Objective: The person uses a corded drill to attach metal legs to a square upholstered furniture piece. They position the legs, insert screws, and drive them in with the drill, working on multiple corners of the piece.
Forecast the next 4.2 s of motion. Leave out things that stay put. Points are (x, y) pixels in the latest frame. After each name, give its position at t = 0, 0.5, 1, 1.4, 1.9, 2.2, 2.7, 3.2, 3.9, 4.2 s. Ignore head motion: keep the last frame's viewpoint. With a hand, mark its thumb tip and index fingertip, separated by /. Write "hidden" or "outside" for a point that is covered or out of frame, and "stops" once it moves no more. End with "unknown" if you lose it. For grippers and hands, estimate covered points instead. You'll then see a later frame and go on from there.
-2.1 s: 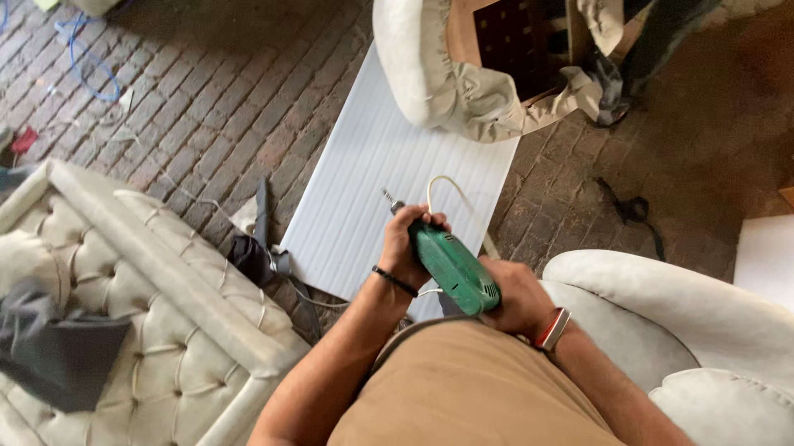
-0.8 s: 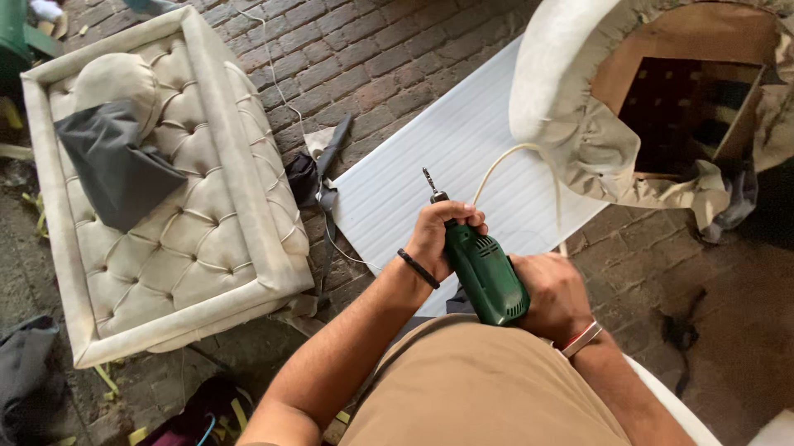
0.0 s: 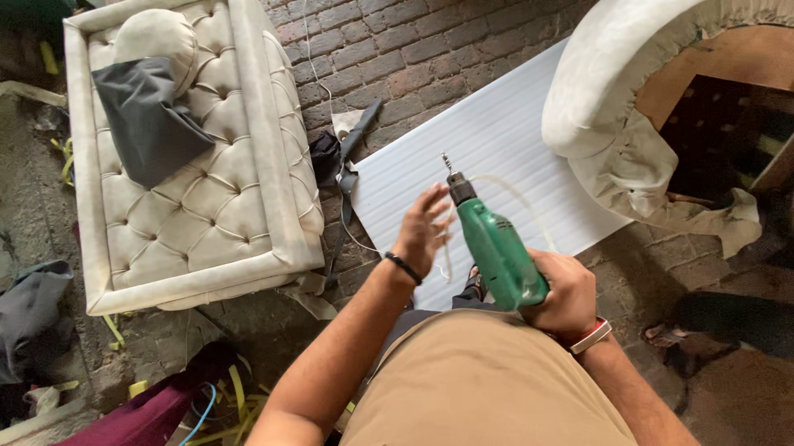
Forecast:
green corded drill: (496, 250) (467, 275) (492, 275) (492, 276) (455, 256) (438, 249) (429, 244) (426, 235) (412, 244) (404, 249)
white drill power cord: (509, 188) (515, 253) (557, 218) (538, 217) (488, 208) (461, 205) (443, 207) (442, 202) (426, 199) (422, 207)
left hand: (434, 186)/(449, 189) (440, 189)/(441, 213) (455, 224)/(450, 231) (452, 226)/(447, 237) (412, 193)/(413, 217) (388, 191)/(393, 211) (380, 185)/(382, 204) (389, 194)/(399, 189) (385, 205)/(394, 206) (362, 207)/(381, 213)
right hand: (509, 285)/(517, 251) (480, 300)/(491, 252) (524, 278)/(517, 239) (522, 287)/(510, 247) (477, 279)/(464, 233) (467, 267)/(456, 234) (453, 267)/(446, 232) (445, 262)/(437, 223) (441, 275)/(425, 222) (435, 278)/(425, 239)

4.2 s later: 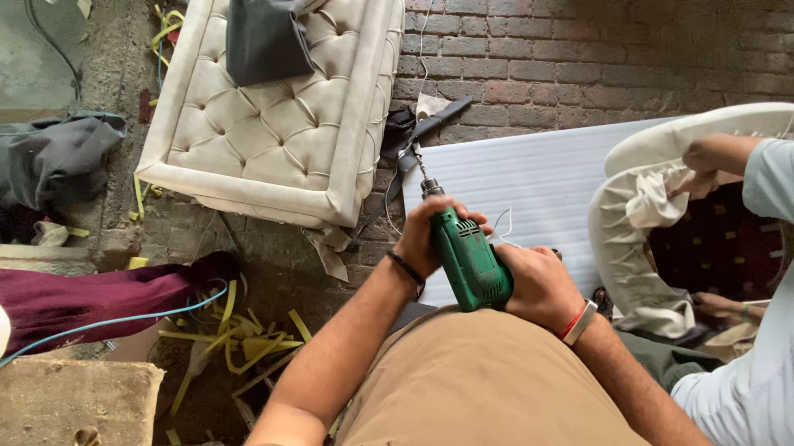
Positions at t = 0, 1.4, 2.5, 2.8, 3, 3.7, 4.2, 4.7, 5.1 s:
green corded drill: (469, 258) (408, 258) (335, 329) (285, 362) (243, 400) outside outside outside outside
left hand: (448, 198)/(462, 212) (379, 192)/(375, 210) (264, 339)/(274, 347) (214, 384)/(226, 390) (172, 433)/(187, 436) outside outside outside outside
right hand: (484, 300)/(493, 258) (432, 290)/(438, 258) (376, 321)/(341, 306) (317, 348)/(274, 343) (273, 377)/(226, 384) outside outside outside outside

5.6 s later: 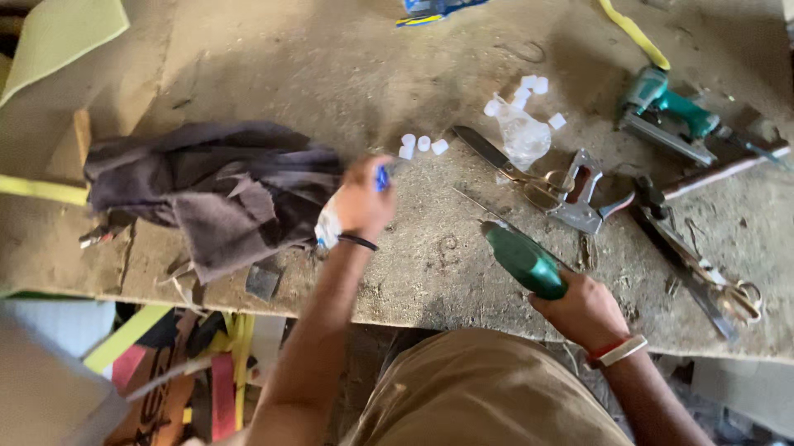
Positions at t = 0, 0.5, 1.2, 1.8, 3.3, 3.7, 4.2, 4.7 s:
green corded drill: (525, 260) (518, 266) (517, 262) (522, 257) (527, 255) (525, 250) (529, 247) (533, 231)
small white plastic cap: (424, 144) (420, 171) (415, 201) (418, 196) (437, 195) (436, 168) (436, 178) (435, 188)
small white plastic cap: (408, 140) (412, 176) (416, 216) (419, 210) (427, 225) stops
small white plastic cap: (406, 152) (406, 152) (406, 152) (406, 152) (406, 152) (406, 152) (406, 152) (285, 237)
left hand: (392, 182)/(384, 159) (429, 160)/(433, 146) (408, 224)/(420, 210) (420, 218)/(421, 197) (440, 199)/(435, 192) (440, 181)/(438, 180) (443, 181)/(446, 178) (293, 234)/(280, 226)
right hand: (533, 298)/(547, 282) (532, 305)/(542, 298) (531, 303)/(538, 288) (535, 298)/(544, 284) (542, 296)/(548, 284) (541, 291)/(546, 275) (544, 285)/(550, 273) (547, 268)/(560, 267)

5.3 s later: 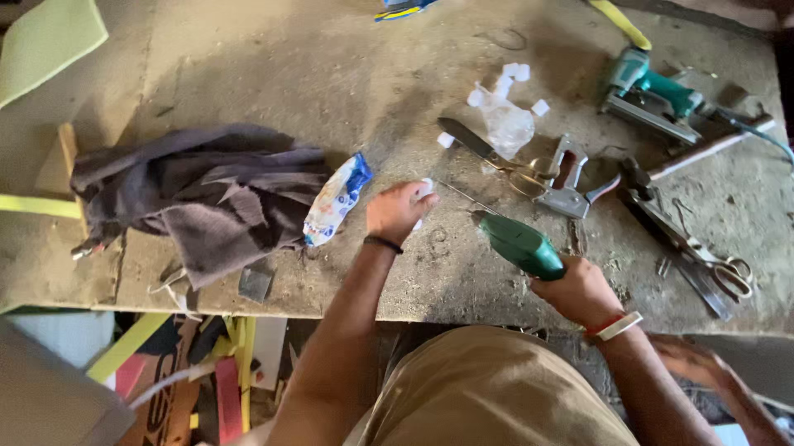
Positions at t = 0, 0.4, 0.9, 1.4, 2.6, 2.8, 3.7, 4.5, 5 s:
green corded drill: (521, 245) (515, 256) (515, 262) (524, 248) outside outside outside outside outside
white drill power cord: hidden hidden hidden hidden (630, 395) (635, 405) outside outside outside
small white plastic cap: (445, 140) (445, 140) (455, 152) (433, 212) (447, 245) (447, 245) hidden hidden hidden
small white plastic cap: (426, 187) (418, 219) (418, 219) (418, 219) (418, 219) (418, 219) hidden hidden hidden
left hand: (433, 201)/(422, 191) (431, 182)/(417, 174) (461, 157)/(455, 147) (426, 212)/(422, 212) (600, 374)/(576, 356) (598, 371)/(576, 354) outside outside outside
right hand: (534, 283)/(550, 275) (527, 294)/(536, 281) (525, 299)/(535, 289) (536, 290)/(536, 285) outside outside outside outside outside

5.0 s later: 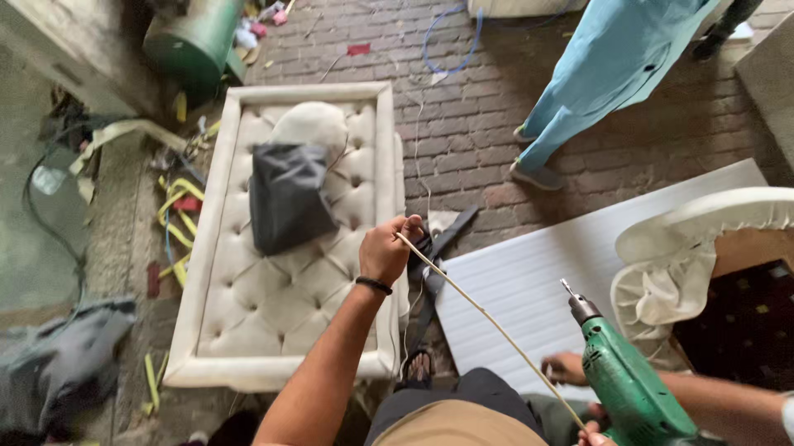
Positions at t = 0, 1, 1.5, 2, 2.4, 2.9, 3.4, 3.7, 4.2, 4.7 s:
green corded drill: (627, 387) (515, 69) outside outside outside outside outside outside outside outside
white drill power cord: (481, 311) outside outside outside outside outside outside outside outside outside
left hand: (415, 216)/(416, 236) outside outside outside outside outside outside outside outside outside
right hand: (566, 418)/(571, 391) (528, 91)/(528, 86) outside outside outside outside outside outside outside outside

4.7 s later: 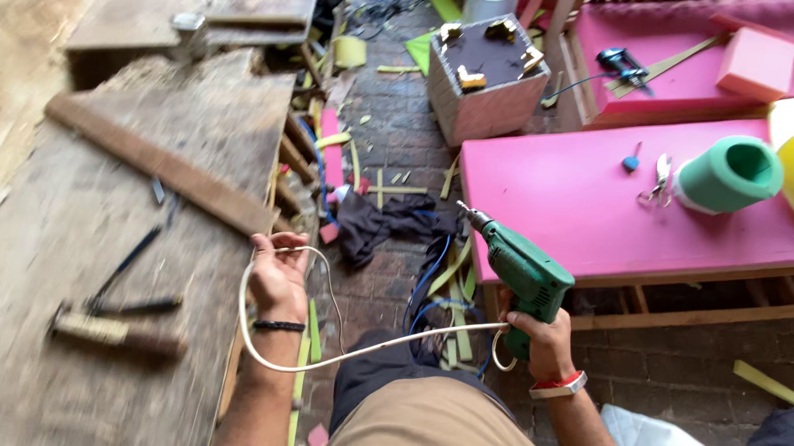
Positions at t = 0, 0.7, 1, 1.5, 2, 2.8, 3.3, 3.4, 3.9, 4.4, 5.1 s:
green corded drill: (526, 269) (510, 96) (509, 60) outside outside (525, 65) (528, 67) (532, 61) (532, 66) (533, 90) (534, 86)
white drill power cord: (329, 362) (365, 141) (420, 101) (435, 90) (459, 84) (483, 124) (487, 110) (490, 105) (495, 103) (507, 114) (514, 110)
left hand: (253, 239)/(286, 239) (355, 67)/(363, 76) (384, 64)/(386, 62) (368, 77)/(367, 77) (395, 87)/(394, 96) (466, 139)/(458, 144) (476, 139)/(477, 138) (461, 125)/(464, 126) (453, 83)/(453, 83) (466, 90)/(465, 89) (476, 81)/(480, 84)
right hand: (514, 318)/(509, 296) (489, 119)/(493, 115) (487, 81)/(491, 78) (521, 18)/(527, 10) outside (529, 76)/(522, 77) (531, 89)/(524, 81) (533, 85)/(526, 75) (532, 88)/(526, 78) (538, 100)/(530, 102) (542, 95)/(532, 94)

